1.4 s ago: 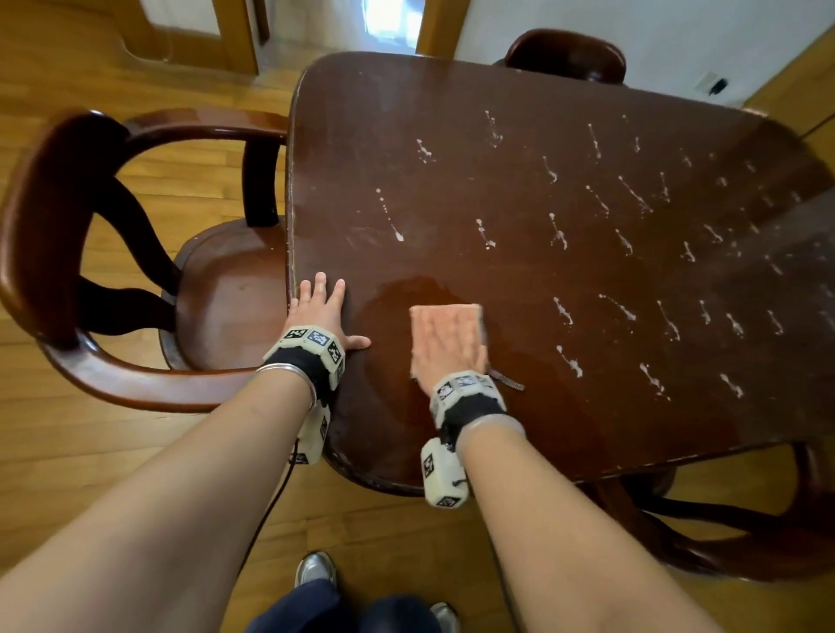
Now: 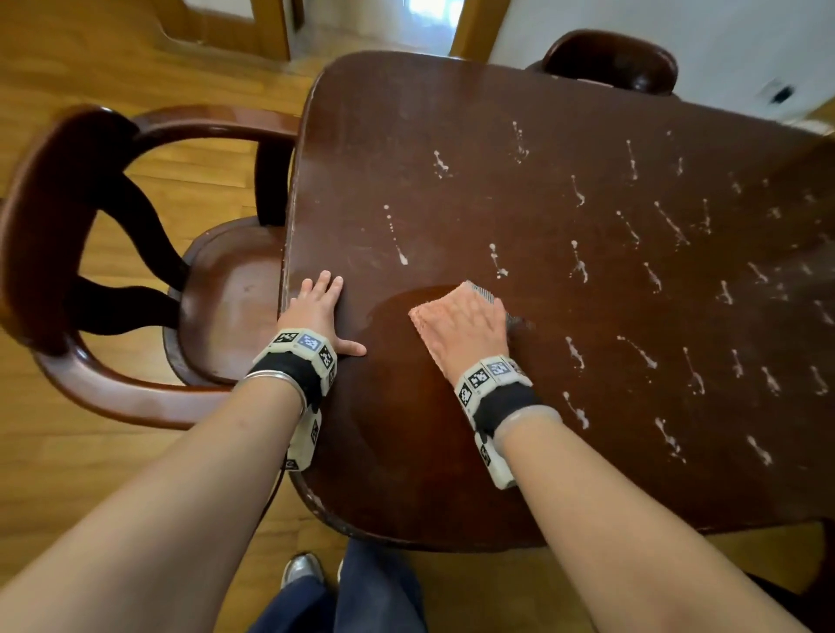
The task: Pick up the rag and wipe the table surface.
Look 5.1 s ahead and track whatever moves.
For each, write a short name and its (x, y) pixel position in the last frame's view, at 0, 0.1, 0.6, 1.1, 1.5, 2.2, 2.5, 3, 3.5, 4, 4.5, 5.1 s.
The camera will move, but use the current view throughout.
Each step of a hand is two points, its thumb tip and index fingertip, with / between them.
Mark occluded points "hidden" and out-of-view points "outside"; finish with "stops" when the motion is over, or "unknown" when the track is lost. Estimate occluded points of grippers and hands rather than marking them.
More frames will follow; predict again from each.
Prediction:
pink rag with gray loop: (458, 326) (450, 308) (441, 299) (433, 295) (435, 248) (404, 278) (374, 254) (379, 285) (405, 315) (439, 338) (442, 307) (401, 213)
left hand: (365, 351)/(336, 272) (365, 351)/(337, 272) (364, 350)/(335, 273) (356, 315)/(322, 235) (356, 304)/(328, 222) (350, 294)/(324, 214) (345, 298)/(322, 219) (336, 309)/(319, 225) (332, 338)/(321, 250) (333, 356)/(320, 266) (340, 327)/(324, 249) (346, 244)/(330, 167)
right hand: (437, 334)/(423, 303) (425, 316)/(412, 291) (401, 320)/(407, 275) (407, 305)/(417, 263) (413, 235)/(415, 213) (382, 285)/(384, 248) (345, 260)/(350, 223) (355, 293)/(356, 254) (378, 324)/(384, 282) (410, 344)/(420, 304) (418, 307)/(437, 272) (383, 211)/(379, 179)

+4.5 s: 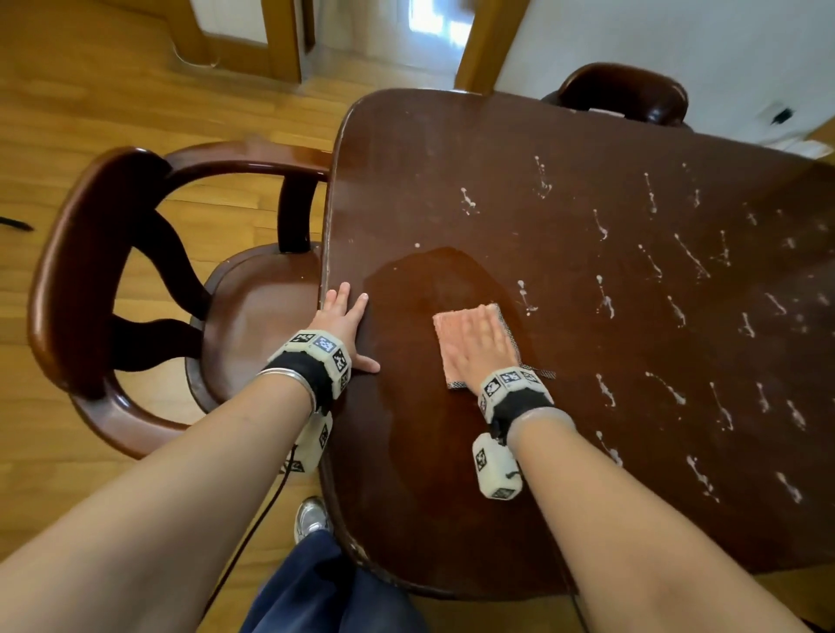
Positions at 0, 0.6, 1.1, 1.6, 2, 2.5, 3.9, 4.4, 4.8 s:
pink rag with gray loop: (475, 345) (431, 249) (420, 250) (409, 247) (415, 240) (416, 254) (457, 203) (454, 209) (432, 199)
left hand: (377, 368)/(359, 289) (379, 282)/(362, 205) (379, 283)/(361, 206) (378, 282)/(363, 206) (377, 283)/(362, 205) (377, 283)/(362, 206) (404, 227)/(382, 159) stops
right hand: (451, 345)/(468, 310) (414, 248)/(409, 216) (405, 268)/(398, 220) (392, 256)/(384, 218) (402, 260)/(388, 213) (404, 271)/(388, 227) (442, 207)/(434, 174) (443, 219)/(430, 183) (419, 215)/(406, 174)

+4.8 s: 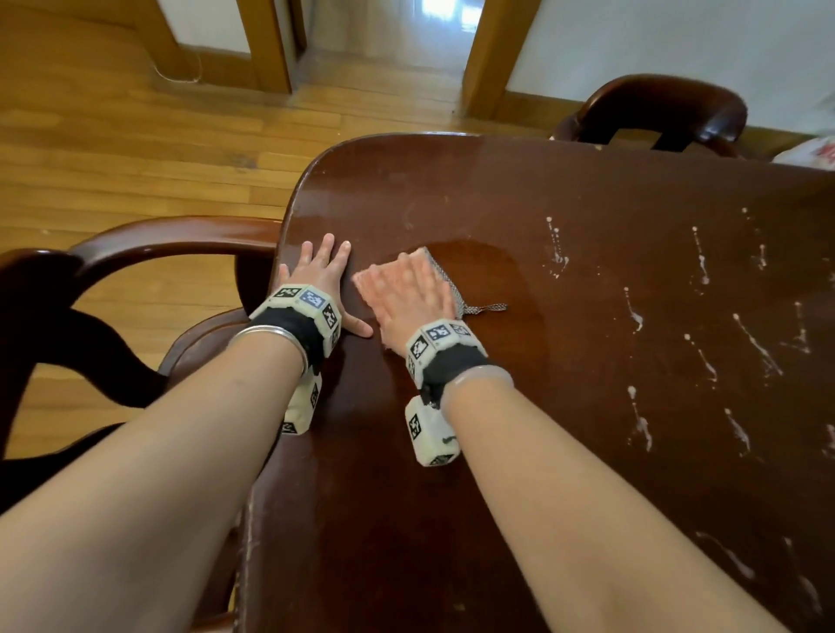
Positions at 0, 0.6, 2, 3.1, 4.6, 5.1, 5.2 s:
pink rag with gray loop: (408, 295) (431, 327) (411, 279) (469, 219) (443, 202) (404, 240) (385, 259)
left hand: (370, 335)/(345, 240) (370, 336)/(345, 240) (351, 266)/(333, 187) (350, 228)/(338, 146) (351, 229)/(341, 153) (340, 307)/(332, 215) (341, 310)/(323, 222)
right hand: (391, 318)/(374, 264) (407, 339)/(397, 296) (393, 289)/(383, 242) (451, 225)/(443, 181) (417, 208)/(415, 170) (393, 260)/(372, 207) (369, 276)/(349, 229)

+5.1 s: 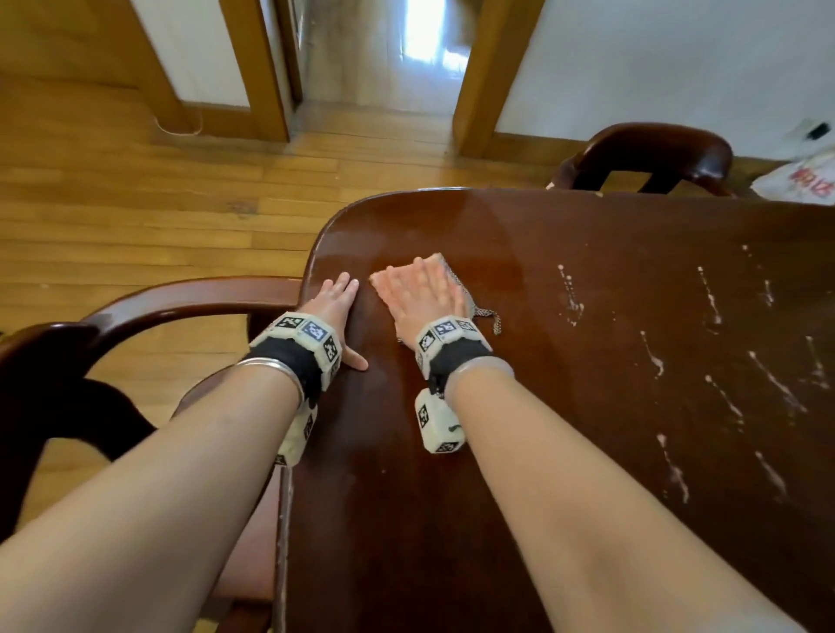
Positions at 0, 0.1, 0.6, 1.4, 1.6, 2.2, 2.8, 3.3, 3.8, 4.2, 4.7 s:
pink rag with gray loop: (421, 298) (404, 319) (421, 390) (472, 437) (551, 441) (568, 518) (630, 572) (627, 516) (676, 569) outside outside
left hand: (362, 370)/(349, 276) (363, 373)/(341, 284) (355, 421)/(333, 322) (374, 464)/(346, 366) (424, 491)/(395, 392) (476, 545)/(449, 431) outside/(482, 517) (476, 595)/(451, 459) outside/(484, 510) outside/(526, 587) outside
right hand: (411, 319)/(388, 267) (388, 336)/(367, 290) (404, 405)/(381, 364) (460, 461)/(431, 405) (528, 447)/(517, 400) (547, 528)/(532, 473) (606, 579)/(594, 519) (606, 525)/(597, 466) (656, 573)/(645, 507) outside/(697, 580) outside

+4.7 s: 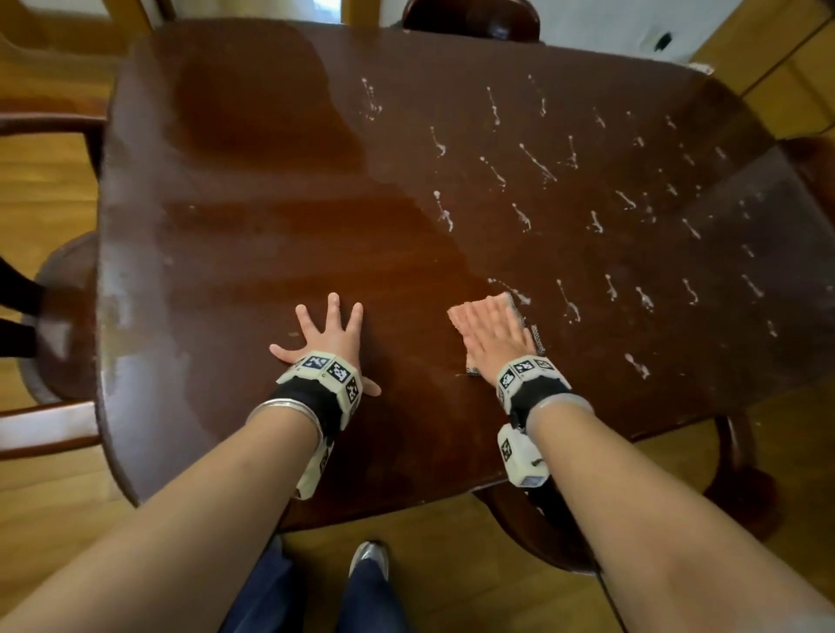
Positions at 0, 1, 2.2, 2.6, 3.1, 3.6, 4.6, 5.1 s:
pink rag with gray loop: (492, 333) (516, 390) (443, 432) (530, 413) (513, 368) (513, 362) (585, 342) (582, 308)
left hand: (382, 398)/(360, 306) (392, 451)/(370, 350) (399, 464)/(377, 368) (430, 422)/(394, 336) (459, 385)/(404, 309) (461, 387)/(408, 312) (465, 341)/(407, 278) (464, 337)/(409, 264)
right hand: (471, 334)/(470, 301) (495, 400)/(487, 353) (423, 447)/(408, 403) (511, 425)/(503, 379) (505, 391)/(484, 342) (498, 379)/(481, 340) (570, 347)/(560, 312) (565, 310)/(555, 280)

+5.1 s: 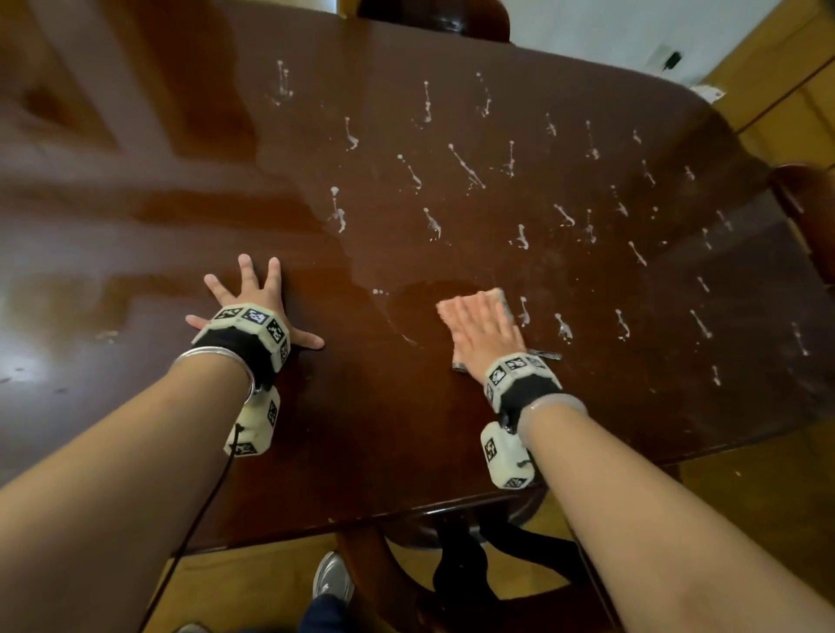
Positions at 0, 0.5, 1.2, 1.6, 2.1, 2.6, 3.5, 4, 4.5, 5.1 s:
pink rag with gray loop: (480, 329) (466, 311) (392, 312) (439, 311) (406, 292) (401, 282) (399, 205) (360, 187) (346, 203) (333, 245)
left hand: (323, 350)/(276, 261) (325, 350)/(279, 260) (325, 351)/(279, 261) (325, 350)/(280, 260) (301, 317)/(279, 233) (306, 292)/(285, 215) (302, 245)/(275, 167) (301, 246)/(274, 168) (302, 245)/(273, 172) (286, 262)/(264, 187)
right hand: (459, 329)/(454, 295) (454, 313)/(441, 277) (368, 323)/(361, 282) (411, 320)/(410, 277) (376, 295)/(380, 261) (387, 290)/(377, 255) (376, 209)/(378, 177) (338, 183)/(337, 160) (327, 211)/(318, 179) (320, 262)/(298, 222)

